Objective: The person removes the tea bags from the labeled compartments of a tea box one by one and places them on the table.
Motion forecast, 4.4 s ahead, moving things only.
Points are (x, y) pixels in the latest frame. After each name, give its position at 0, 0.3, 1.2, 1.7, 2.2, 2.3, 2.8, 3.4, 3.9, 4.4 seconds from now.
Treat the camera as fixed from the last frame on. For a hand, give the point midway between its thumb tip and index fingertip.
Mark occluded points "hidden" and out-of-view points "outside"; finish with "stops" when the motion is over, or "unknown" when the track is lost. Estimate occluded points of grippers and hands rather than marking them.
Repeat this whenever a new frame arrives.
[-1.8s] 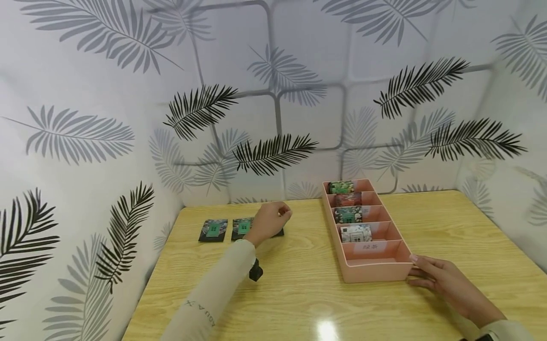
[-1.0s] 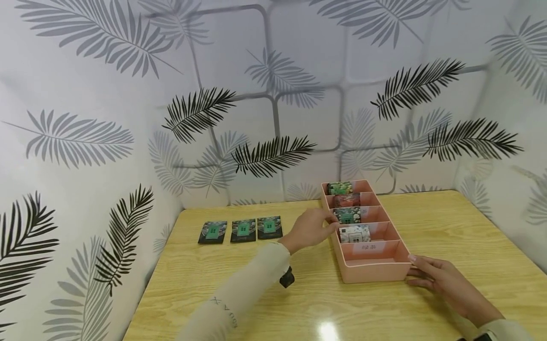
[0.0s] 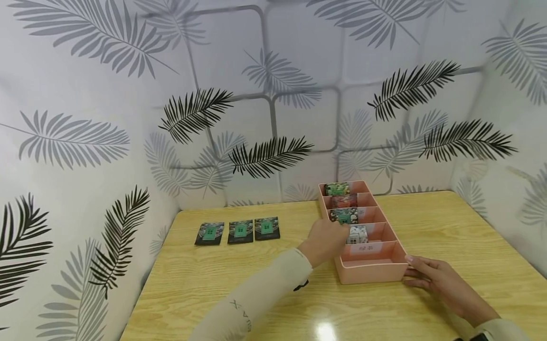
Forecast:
white and black tea bag: (356, 235) (358, 235) (361, 235) (361, 234) (354, 225) (352, 224) (342, 214) (328, 217) (317, 213) (304, 215)
left hand: (338, 230) (341, 229) (348, 229) (348, 223) (337, 212) (335, 211) (327, 203) (314, 202) (304, 199) (293, 201)

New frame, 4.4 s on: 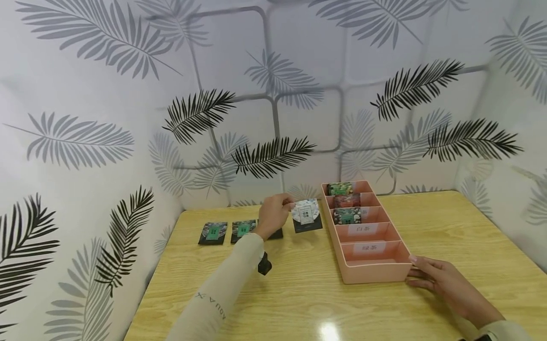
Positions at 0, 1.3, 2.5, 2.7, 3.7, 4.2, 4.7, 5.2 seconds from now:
white and black tea bag: (306, 215) (298, 221) stops
left hand: (295, 201) (288, 210) (286, 208) (291, 208) (327, 206) (336, 209) stops

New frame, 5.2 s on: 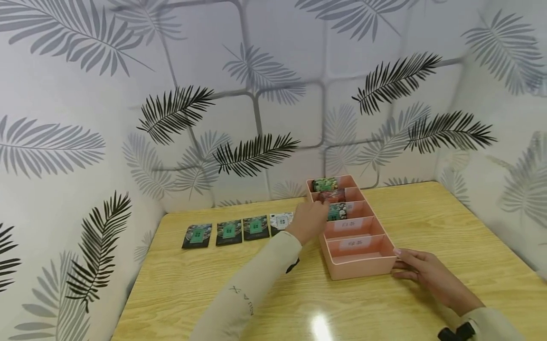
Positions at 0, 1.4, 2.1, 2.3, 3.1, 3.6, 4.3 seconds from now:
teal and black floral tea bag: (337, 212) (340, 212) (343, 212) (344, 213) (334, 208) (329, 206) (309, 219)
left hand: (322, 209) (324, 207) (330, 211) (331, 211) (321, 199) (314, 198) (295, 205)

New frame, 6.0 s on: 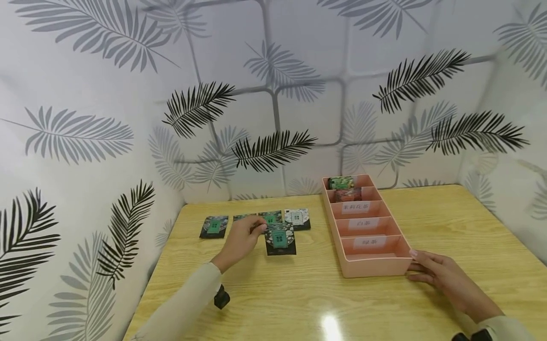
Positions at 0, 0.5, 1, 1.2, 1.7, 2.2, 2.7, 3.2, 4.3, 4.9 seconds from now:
teal and black floral tea bag: (279, 239) (256, 245) (234, 249) (228, 252) (214, 254) (207, 257) stops
left hand: (270, 221) (249, 225) (232, 228) (226, 231) (214, 234) (208, 237) (206, 237) (210, 230) (251, 210) (279, 202)

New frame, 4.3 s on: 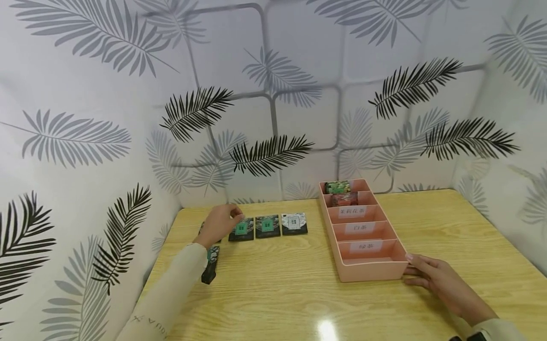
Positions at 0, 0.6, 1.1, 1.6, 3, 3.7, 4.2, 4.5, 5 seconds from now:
left hand: (248, 213) (276, 206) (293, 204) (313, 202) (335, 195) (336, 196) (336, 199) (334, 196) (329, 190)

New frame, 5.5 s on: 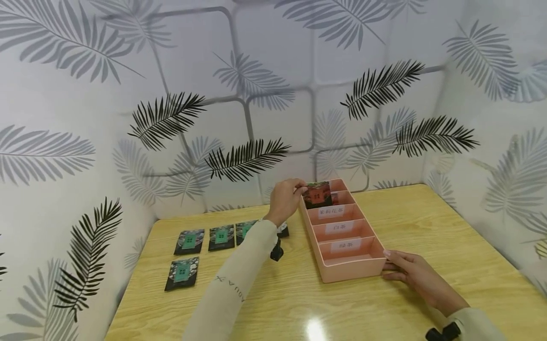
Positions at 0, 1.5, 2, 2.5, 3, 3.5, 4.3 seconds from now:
red and black tea bag: (317, 195) (299, 212) (288, 219) (276, 229) (260, 240) (248, 248) (232, 260)
left hand: (307, 186) (288, 197) (279, 203) (267, 211) (252, 222) (242, 229) (227, 240)

